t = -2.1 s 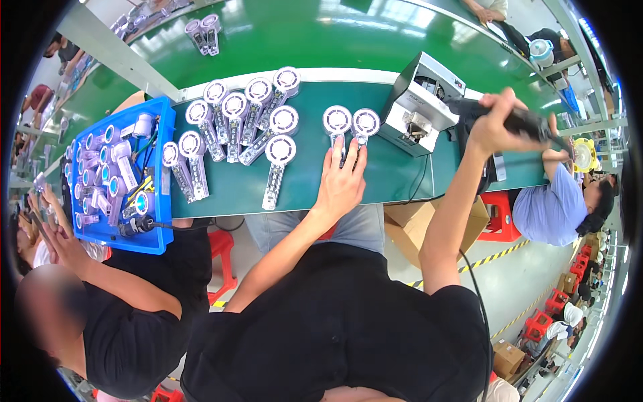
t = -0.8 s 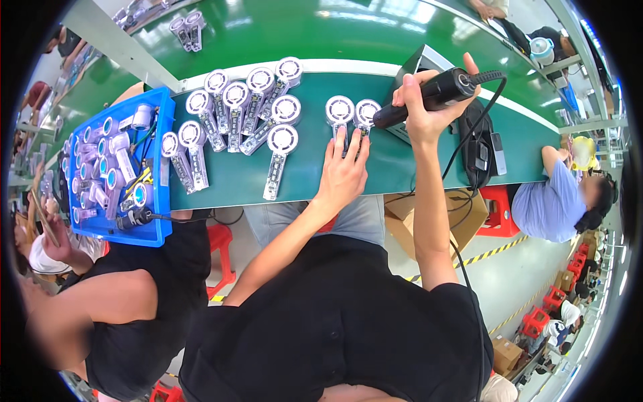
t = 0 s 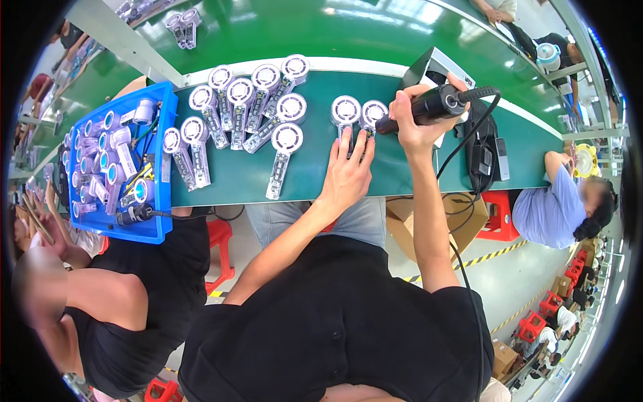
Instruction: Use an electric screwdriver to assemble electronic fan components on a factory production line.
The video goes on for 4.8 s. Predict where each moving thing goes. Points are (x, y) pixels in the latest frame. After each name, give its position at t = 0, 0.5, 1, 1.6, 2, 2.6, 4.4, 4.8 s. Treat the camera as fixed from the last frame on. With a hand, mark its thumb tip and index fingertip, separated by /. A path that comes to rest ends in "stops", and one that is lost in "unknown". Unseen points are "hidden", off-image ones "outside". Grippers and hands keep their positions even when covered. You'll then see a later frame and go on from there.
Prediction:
black electric screwdriver: (424, 109) (459, 103) (473, 103) (418, 98) (408, 103) (480, 107) (392, 99) (484, 103)
right hand: (394, 93)/(444, 72) (438, 75)/(497, 66) (460, 72)/(507, 68) (386, 82)/(438, 61) (374, 92)/(423, 68) (468, 79)/(516, 77) (360, 84)/(411, 55) (468, 72)/(521, 69)

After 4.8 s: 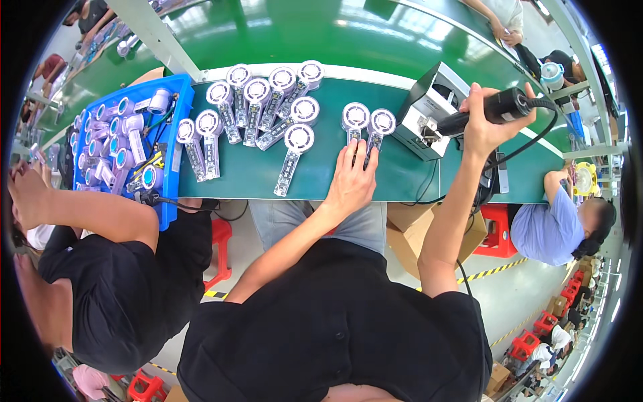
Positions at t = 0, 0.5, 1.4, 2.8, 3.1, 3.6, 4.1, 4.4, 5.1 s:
black electric screwdriver: (484, 113) (447, 112) (474, 109) (380, 101) (458, 115) (476, 109) (432, 126) (421, 128) (418, 139)
lilac handheld fan: (355, 127) (354, 127) (356, 127) (350, 125) (352, 123) (349, 110) stops
lilac handheld fan: (379, 133) (377, 132) (379, 132) hidden (375, 128) (372, 116) stops
left hand: (370, 175)/(375, 149) (369, 174)/(373, 149) (371, 175)/(374, 149) (372, 174)/(375, 150) (366, 162)/(371, 143) stops
right hand: (470, 83)/(519, 81) (435, 86)/(480, 73) (465, 82)/(508, 74) (344, 96)/(388, 66) (440, 90)/(502, 82) (465, 80)/(510, 75) (416, 108)/(470, 86) (395, 112)/(450, 89) (388, 126)/(442, 107)

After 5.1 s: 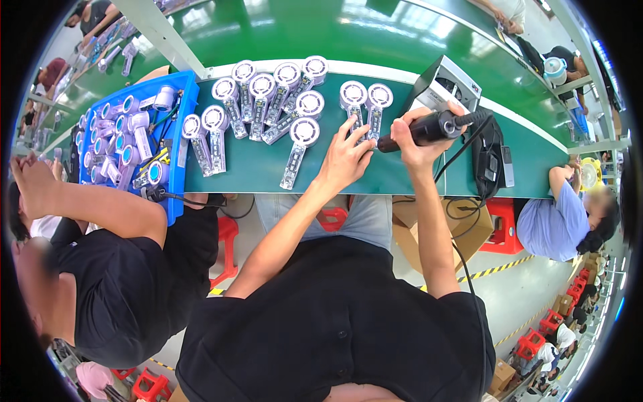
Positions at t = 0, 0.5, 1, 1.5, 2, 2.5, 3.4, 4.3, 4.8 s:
black electric screwdriver: (422, 132) (484, 105) (461, 105) (409, 115) (405, 116) (397, 131) (472, 98) (407, 120) (423, 123)
left hand: (369, 154)/(373, 144) (370, 159)/(375, 130) (370, 156)/(375, 131) (369, 154)/(373, 132) (369, 154)/(373, 133) (369, 156)/(371, 135) (355, 161)/(360, 141) stops
right hand: (392, 120)/(445, 100) (471, 75)/(517, 73) (447, 79)/(486, 64) (378, 103)/(429, 71) (373, 107)/(425, 73) (359, 128)/(400, 98) (464, 67)/(500, 60) (375, 111)/(425, 83) (394, 111)/(447, 85)

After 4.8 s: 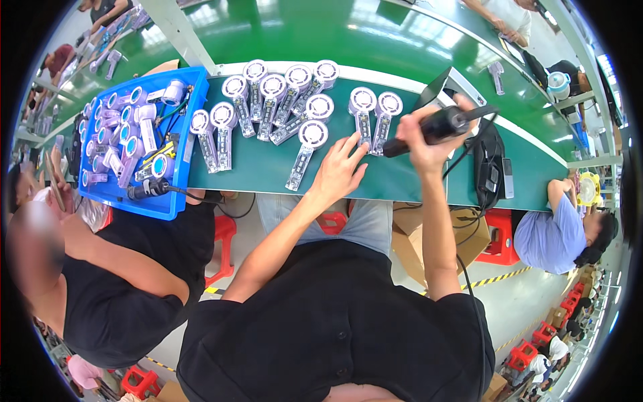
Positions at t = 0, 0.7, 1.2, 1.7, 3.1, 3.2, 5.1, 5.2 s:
black electric screwdriver: (430, 131) (480, 108) (417, 122) (403, 131) (510, 158) (520, 157) (446, 164) (444, 161)
lilac handheld fan: (363, 115) (362, 114) (362, 113) (360, 113) (359, 89) (358, 81) (300, 40) (300, 40)
lilac handheld fan: (384, 119) (384, 119) (384, 119) (384, 119) (388, 90) (389, 81) (318, 38) (318, 38)
lilac handheld fan: (306, 152) (306, 152) (306, 152) (306, 152) (306, 152) (306, 152) (405, 39) (398, 40)
lilac handheld fan: (496, 75) (496, 75) (496, 75) (496, 75) (496, 75) (496, 75) (431, 51) (426, 53)
right hand: (403, 117)/(455, 94) (472, 81)/(509, 72) (391, 109)/(443, 77) (362, 126)/(408, 98) (518, 143)/(547, 160) (532, 148)/(554, 169) (425, 172)/(445, 147) (423, 174)/(443, 147)

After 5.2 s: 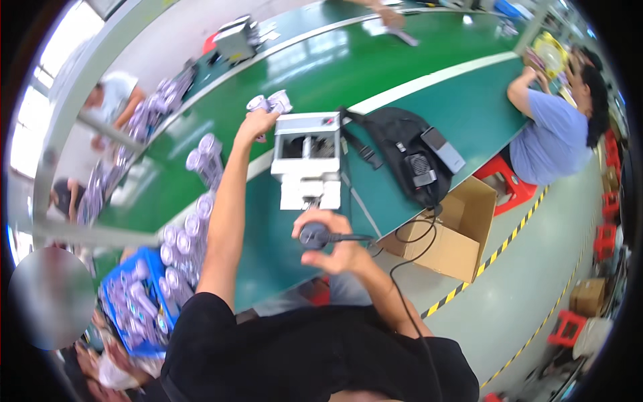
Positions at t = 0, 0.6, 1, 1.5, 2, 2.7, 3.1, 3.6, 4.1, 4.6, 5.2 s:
black electric screwdriver: (313, 234) (322, 182) (298, 162) (280, 200) (259, 216) (264, 214) (308, 166) (277, 197) (235, 223) (234, 226) (305, 176)
lilac handheld fan: (258, 109) (262, 224) (264, 224) (267, 222) (267, 224) (267, 224) (266, 224) (266, 224) stops
lilac handheld fan: (279, 105) (258, 236) (260, 237) (263, 232) (263, 231) (262, 233) (262, 233) (261, 234) (257, 236) (256, 239) (255, 242)
left hand: (281, 114)/(269, 126) (290, 248)/(276, 239) (295, 252)/(285, 232) stops
right hand: (298, 261)/(301, 225) (299, 163)/(316, 144) (278, 127)/(285, 112) (281, 178)/(277, 157) (248, 217)/(258, 183) (258, 210)/(265, 176) (302, 135)/(304, 123) (289, 182)/(271, 158) (229, 231)/(233, 193) (227, 251)/(235, 203) (315, 164)/(308, 127)

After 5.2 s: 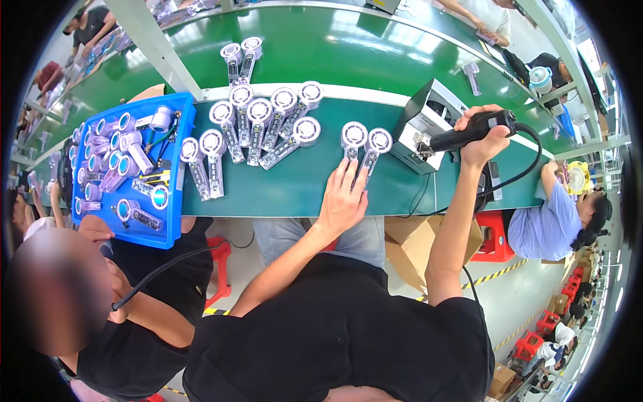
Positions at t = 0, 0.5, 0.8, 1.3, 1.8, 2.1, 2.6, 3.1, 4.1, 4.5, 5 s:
black electric screwdriver: (472, 132) (447, 131) (402, 120) (393, 122) (415, 135) (471, 129) (451, 126) (381, 118) (464, 128) (465, 126) (425, 144)
lilac handheld fan: (353, 145) (351, 146) (352, 146) (354, 145) (351, 146) (352, 144) (353, 145) (351, 145) (350, 142) (350, 128) (351, 128)
lilac handheld fan: (374, 152) (373, 151) (374, 153) (373, 155) (371, 151) (374, 150) (376, 149) (373, 153) (373, 147) (373, 132) (374, 131)
left hand: (362, 193)/(365, 168) (366, 193)/(364, 166) (366, 193)/(365, 165) (367, 194)/(366, 166) (366, 193)/(365, 165) (365, 192)/(364, 165) (365, 192)/(364, 164) (367, 192)/(366, 165) (361, 178)/(362, 162) (372, 171)/(369, 148) (366, 169)/(370, 162)
right hand: (509, 133)/(484, 107) (492, 128)/(456, 103) (436, 120)/(402, 93) (411, 132)/(383, 102) (454, 144)/(425, 110) (510, 125)/(482, 103) (492, 112)/(457, 99) (407, 121)/(379, 92) (495, 130)/(467, 102) (503, 117)/(471, 101) (457, 152)/(424, 119)

